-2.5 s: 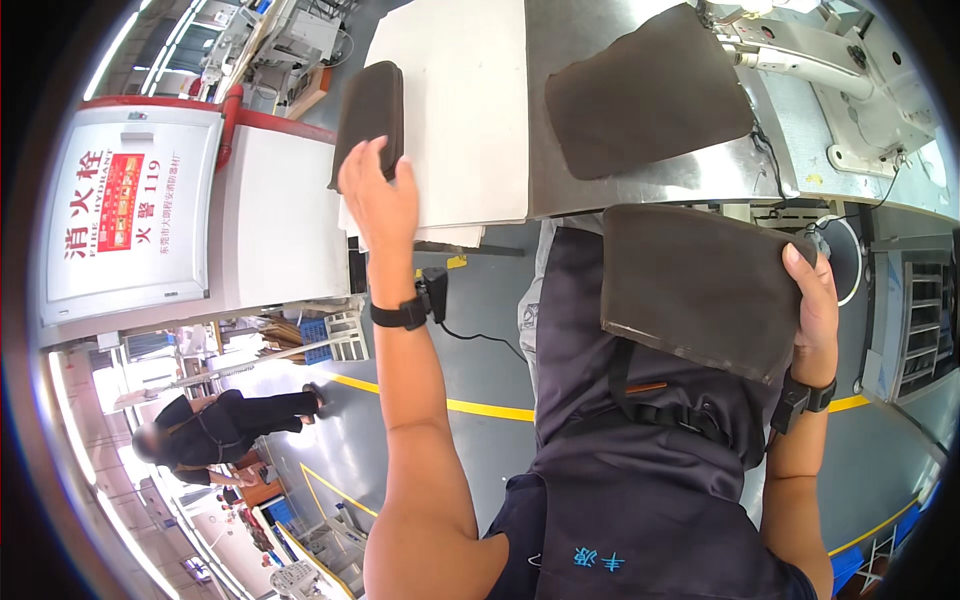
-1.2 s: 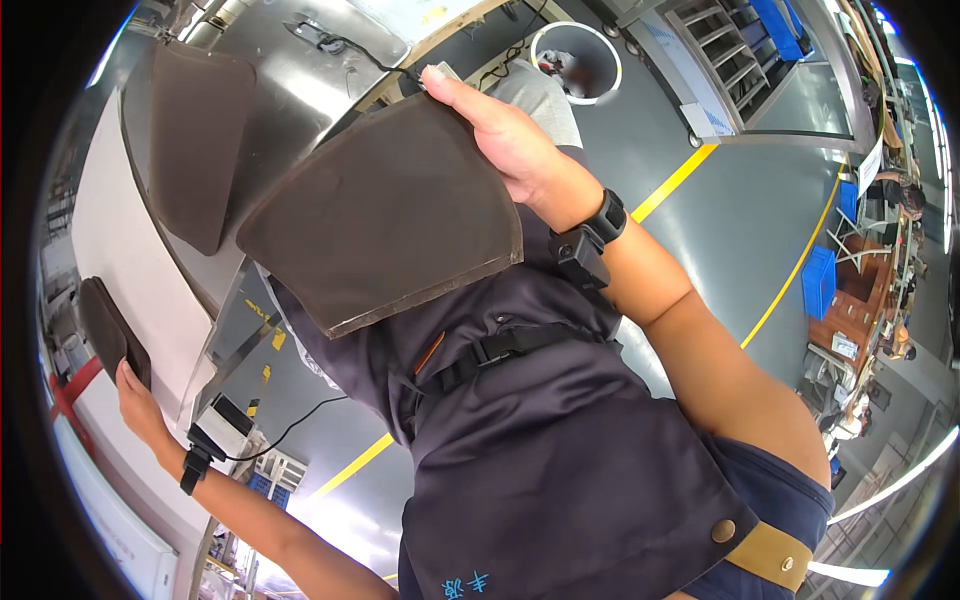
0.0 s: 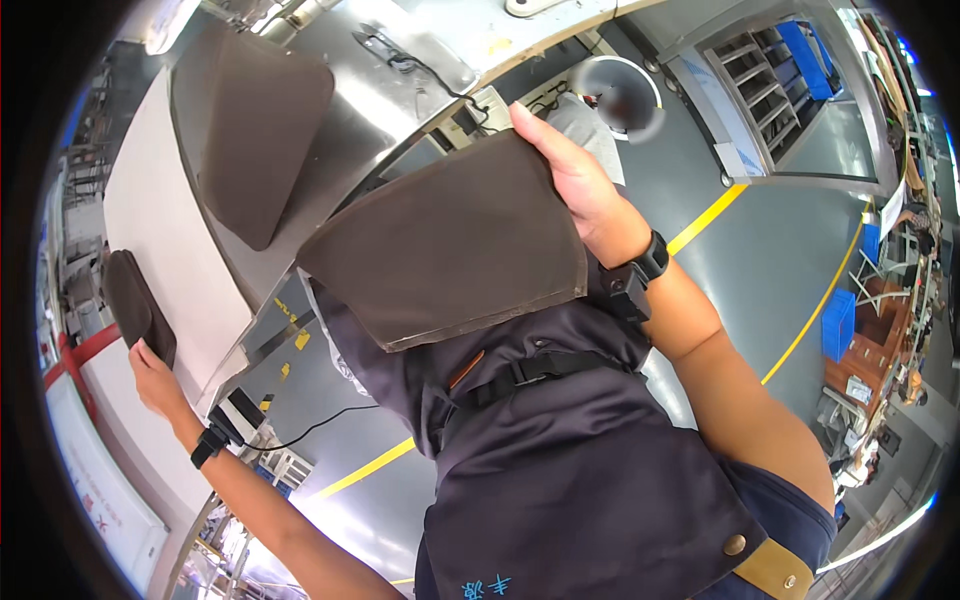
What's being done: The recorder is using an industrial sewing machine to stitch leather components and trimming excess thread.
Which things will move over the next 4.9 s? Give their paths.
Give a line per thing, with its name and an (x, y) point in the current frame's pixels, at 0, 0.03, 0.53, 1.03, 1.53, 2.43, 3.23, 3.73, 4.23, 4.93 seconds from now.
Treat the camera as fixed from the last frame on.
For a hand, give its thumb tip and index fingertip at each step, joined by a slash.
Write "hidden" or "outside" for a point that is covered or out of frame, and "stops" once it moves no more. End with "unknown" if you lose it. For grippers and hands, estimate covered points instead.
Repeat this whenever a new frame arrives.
dark brown leather panel: (453, 243) (452, 244) (446, 252) (450, 250) (448, 256) (180, 262) stops
dark brown leather panel: (135, 304) (135, 304) (134, 303) (135, 305) (136, 304) (132, 302) (119, 312) (123, 338) (244, 300) (353, 223)
left hand: (141, 344)/(138, 342) (142, 343)/(140, 342) (151, 340)/(138, 329) (134, 341)/(134, 337) (126, 343)/(136, 352) (136, 336)/(144, 337) (133, 336)/(125, 325) (99, 426)/(111, 394) (191, 323)/(207, 300) (243, 299)/(223, 252)
right hand: (523, 109)/(483, 142) (523, 109)/(483, 143) (520, 114)/(483, 145) (516, 115)/(477, 148) (526, 119)/(483, 137) (275, 290)/(245, 237) (196, 358)/(162, 327) (175, 334)/(169, 308) (310, 167)/(303, 179) (465, 110)/(441, 137)

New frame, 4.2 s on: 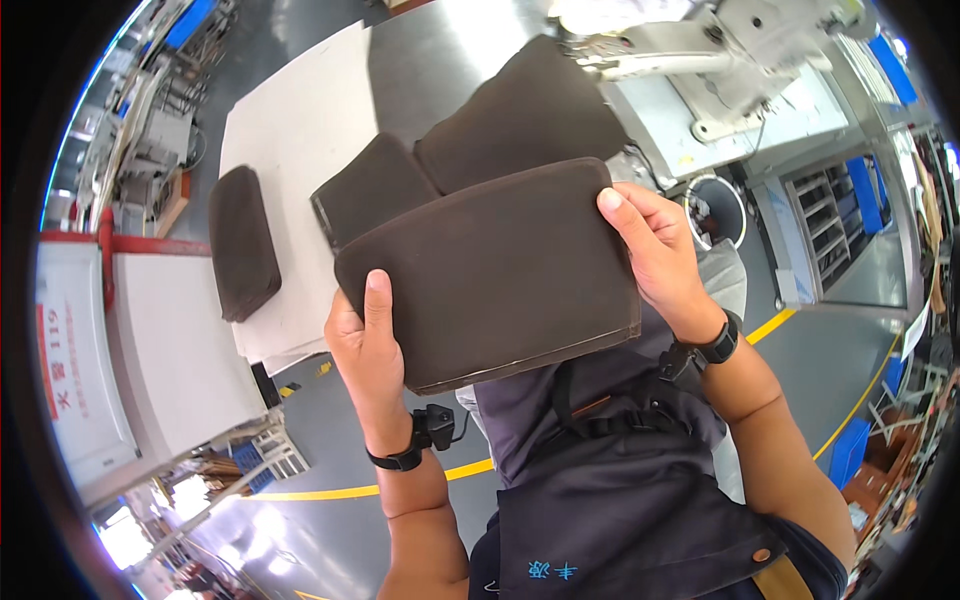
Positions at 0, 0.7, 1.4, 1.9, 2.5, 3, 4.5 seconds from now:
dark brown leather panel: (492, 273) (539, 264) (551, 276) (584, 262) (569, 247) (561, 244) (552, 265)
left hand: (373, 270)/(389, 258) (461, 273)/(442, 222) (461, 288)/(437, 230) (486, 283)/(493, 265) (424, 288)/(437, 261) (420, 288)/(433, 251) (451, 305)/(456, 274)
right hand: (604, 198)/(576, 202) (690, 207)/(667, 219) (685, 239)/(664, 217) (700, 221)/(679, 202) (705, 212)/(680, 190) (688, 210)/(665, 193) (691, 249)/(672, 201)

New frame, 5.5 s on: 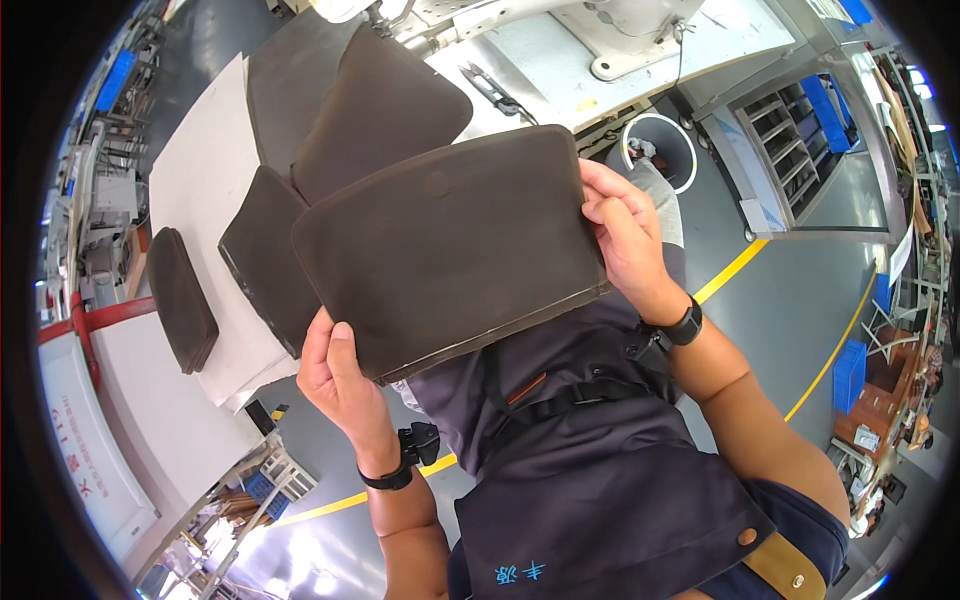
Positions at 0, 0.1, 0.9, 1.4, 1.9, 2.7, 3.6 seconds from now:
dark brown leather panel: (453, 250) (451, 250) (447, 249) (454, 247) (474, 245) (175, 301) (175, 301)
left hand: (338, 327)/(339, 292) (338, 328)/(341, 293) (335, 321)/(343, 288) (338, 314)/(344, 282) (371, 311)/(368, 283) (175, 356)/(173, 333) (354, 307)/(327, 258)
right hand: (587, 203)/(557, 159) (586, 203)/(557, 159) (584, 206)/(551, 163) (585, 199)/(554, 173) (609, 178)/(591, 208) (624, 170)/(562, 181) (569, 221)/(538, 235)

